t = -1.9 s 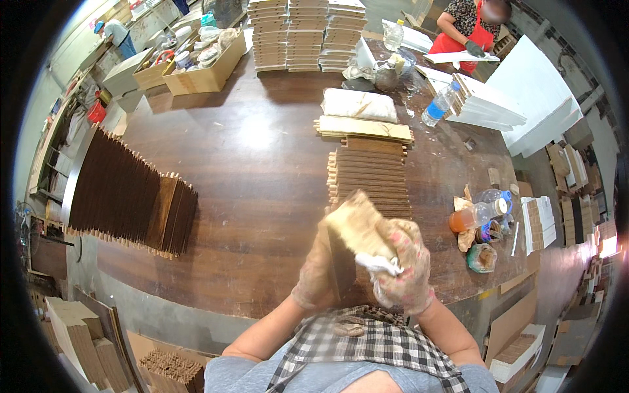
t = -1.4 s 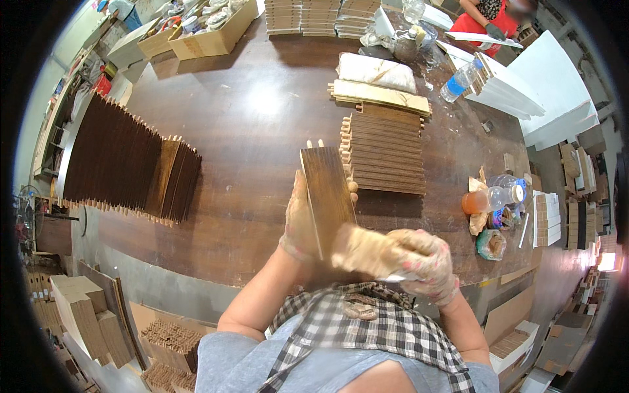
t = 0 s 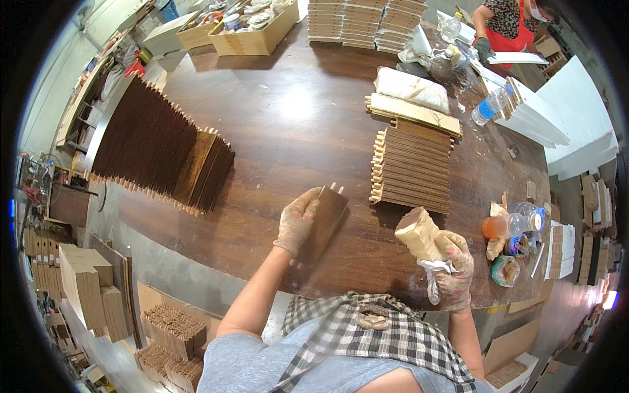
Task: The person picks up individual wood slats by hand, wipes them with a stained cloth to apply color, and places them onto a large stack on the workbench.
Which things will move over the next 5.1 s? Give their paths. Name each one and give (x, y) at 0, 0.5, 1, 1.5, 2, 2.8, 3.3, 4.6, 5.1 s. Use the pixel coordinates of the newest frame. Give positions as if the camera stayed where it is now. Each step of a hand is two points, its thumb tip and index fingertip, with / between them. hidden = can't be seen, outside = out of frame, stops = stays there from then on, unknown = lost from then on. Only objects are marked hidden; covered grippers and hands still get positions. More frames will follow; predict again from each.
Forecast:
stained wiping pad with white cloth: (423, 244) (416, 240) (421, 241) (437, 242) (466, 242) (481, 264) (437, 246) (417, 262) (415, 257)
brown wood slat with dowels: (323, 224) (262, 179) (197, 153) (196, 160) stops
brown wood slat with dowels: (413, 205) (413, 205) (413, 205) (413, 205) (413, 205) (412, 233) (402, 235) (367, 194) (374, 203)
left hand: (318, 201)/(317, 189) (272, 204)/(256, 168) (199, 171)/(194, 153) (213, 150)/(210, 126) (330, 197)/(343, 173) (398, 249)/(406, 212) (384, 258)/(396, 215) (345, 167)/(380, 171) (345, 183)/(386, 189)
right hand: (426, 264)/(436, 241) (419, 261)/(429, 238) (424, 263)/(436, 240) (439, 260)/(451, 240) (468, 254)/(476, 230) (483, 276)/(489, 258) (442, 278)/(451, 248) (418, 289)/(427, 270) (423, 281)/(428, 262)

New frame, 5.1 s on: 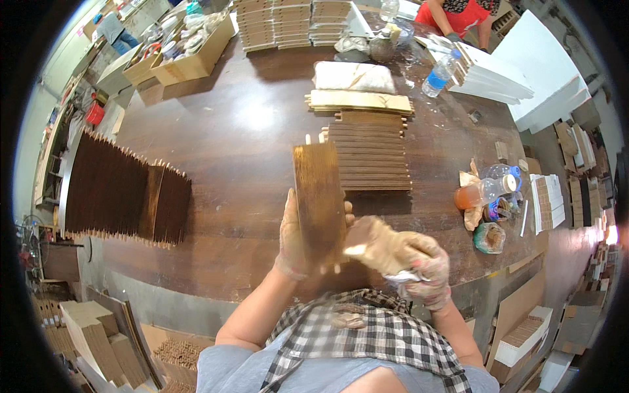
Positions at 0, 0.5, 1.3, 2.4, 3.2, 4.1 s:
stained wiping pad with white cloth: (379, 249) (415, 175) (424, 166) (339, 224) (393, 187) (361, 234)
brown wood slat with dowels: (320, 204) (349, 236) (344, 230) (363, 219) (321, 177) (303, 174)
left hand: (291, 188)/(335, 185) (322, 211)/(361, 215) (315, 207)/(357, 213) (348, 242)/(377, 222) (290, 159)/(331, 156) (265, 157)/(316, 148)
right hand: (393, 272)/(394, 252) (419, 197)/(434, 168) (423, 195)/(444, 157) (355, 250)/(353, 226) (400, 234)/(416, 191) (378, 259)/(377, 239)

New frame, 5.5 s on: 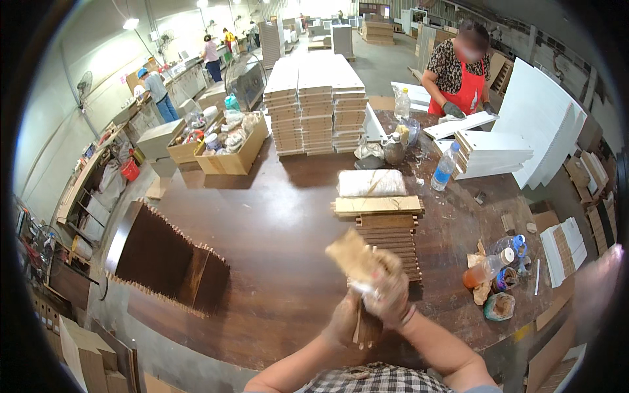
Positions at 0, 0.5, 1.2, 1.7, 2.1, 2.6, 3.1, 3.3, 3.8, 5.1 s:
stained wiping pad with white cloth: (354, 260) (391, 298) (380, 306) (371, 312) (403, 303) (458, 312) (440, 344) (429, 341) (410, 311) (369, 311)
brown wood slat with dowels: (367, 316) (309, 304) (290, 302) (197, 267) (194, 275) stops
brown wood slat with dowels: (386, 282) (386, 282) (386, 282) (386, 282) (386, 282) (393, 304) (395, 310) (376, 312) (362, 309) (383, 304)
left hand: (350, 280)/(379, 285) (295, 285)/(315, 275) (297, 314)/(280, 291) (205, 278)/(194, 261) (230, 274)/(221, 256) (377, 320)/(385, 298) (392, 317)/(391, 296) (375, 303)/(388, 300) (343, 297)/(364, 294) (375, 319)/(381, 304)
right hand: (361, 284)/(363, 265) (396, 316)/(407, 290) (384, 323)/(392, 300) (379, 326)/(383, 305) (411, 315)/(414, 294) (466, 322)/(455, 314) (451, 340)/(435, 329) (443, 334)/(429, 323) (427, 307)/(416, 293) (380, 327)/(378, 306)

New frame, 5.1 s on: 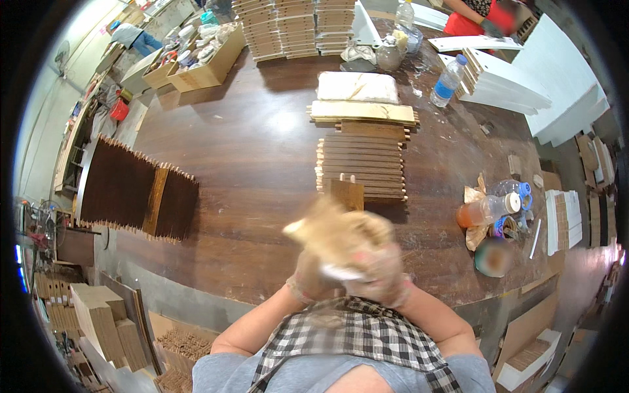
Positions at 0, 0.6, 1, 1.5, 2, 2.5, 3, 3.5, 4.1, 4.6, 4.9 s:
stained wiping pad with white cloth: (324, 239) (295, 179) (349, 250) (339, 275) (365, 268) (392, 250) (359, 271) (355, 281) (391, 228) (368, 224) (361, 225)
brown wood slat with dowels: (344, 231) (320, 243) (283, 209) (294, 218) (296, 214) (281, 222) (290, 235) (292, 234) (316, 243) (328, 257) (338, 254)
left hand: (341, 247)/(351, 229) (314, 222)/(343, 214) (265, 194)/(309, 191) (279, 200)/(316, 195) (275, 199)/(315, 191) (292, 213)/(304, 186) (260, 212)/(315, 195) (271, 211)/(319, 201) (290, 229)/(341, 219) (318, 233)/(358, 226) (315, 233)/(352, 231)
right hand: (338, 261)/(335, 234) (303, 215)/(293, 192) (349, 279)/(350, 260) (355, 293)/(341, 285) (371, 288)/(364, 276) (396, 276)/(407, 247) (373, 302)/(369, 277) (362, 312)/(357, 290) (387, 260)/(405, 226) (364, 253)/(380, 219) (363, 255)/(374, 226)

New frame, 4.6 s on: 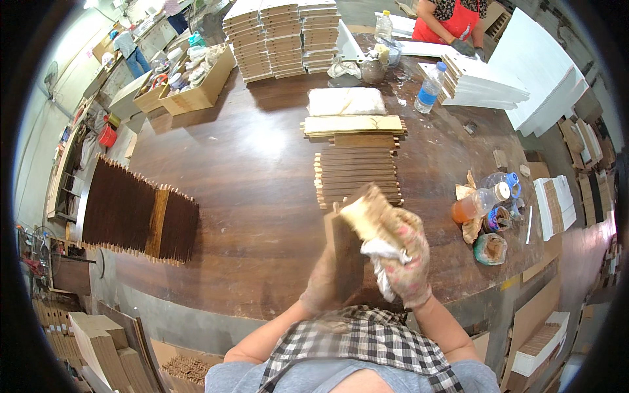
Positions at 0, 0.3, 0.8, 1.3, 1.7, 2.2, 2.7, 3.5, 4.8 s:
stained wiping pad with white cloth: (374, 226) (369, 227) (400, 150) (393, 156) (378, 207) (376, 252) (359, 268) (374, 267) (381, 144)
brown wood slat with dowels: (343, 257) (349, 257) (346, 257) (336, 258) (328, 265) (313, 271) (301, 266) (287, 256) (350, 282)
left hand: (327, 240)/(362, 231) (322, 242)/(356, 237) (322, 239)/(352, 242) (306, 234)/(343, 237) (296, 244)/(333, 241) (289, 242)/(332, 246) (282, 235)/(322, 236) (279, 226)/(318, 233) (327, 251)/(354, 252)
right hand: (372, 254)/(385, 219) (373, 254)/(382, 225) (393, 178)/(400, 154) (388, 181)/(412, 152) (381, 238)/(391, 201) (387, 275)/(387, 248) (377, 312)/(373, 279) (372, 305)/(390, 263) (375, 173)/(383, 147)

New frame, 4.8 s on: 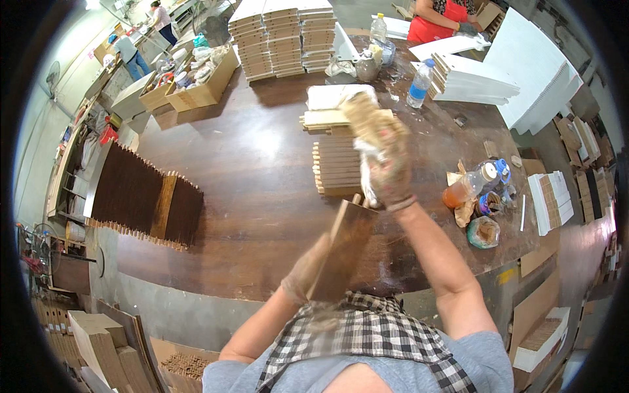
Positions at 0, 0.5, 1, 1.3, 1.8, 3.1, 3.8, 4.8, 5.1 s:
stained wiping pad with white cloth: (366, 126) (312, 230) (340, 204) (339, 207) (385, 208) (435, 230) (436, 233) (350, 214) (340, 215)
brown wood slat with dowels: (343, 252) (288, 215) (169, 195) (167, 202) (164, 207) (159, 207) stops
brown wood slat with dowels: (346, 192) (346, 192) (346, 192) (346, 192) (346, 192) (365, 200) (372, 192) (307, 231) (308, 232)
brown wood slat with dowels: hidden hidden hidden hidden hidden (359, 195) (380, 204) stops
left hand: (321, 229)/(347, 231) (273, 209)/(293, 203) (191, 207)/(156, 185) (178, 209)/(162, 194) (182, 202)/(173, 184) (358, 222)/(362, 196) (363, 218)/(352, 188) (301, 226)/(339, 208) (305, 221)/(342, 208)
right hand: (362, 153)/(367, 127) (322, 262)/(327, 221) (346, 226)/(353, 196) (346, 228)/(352, 202) (393, 225)/(398, 199) (446, 233)/(433, 234) (442, 240)/(441, 221) (353, 244)/(360, 205) (346, 248)/(349, 209)

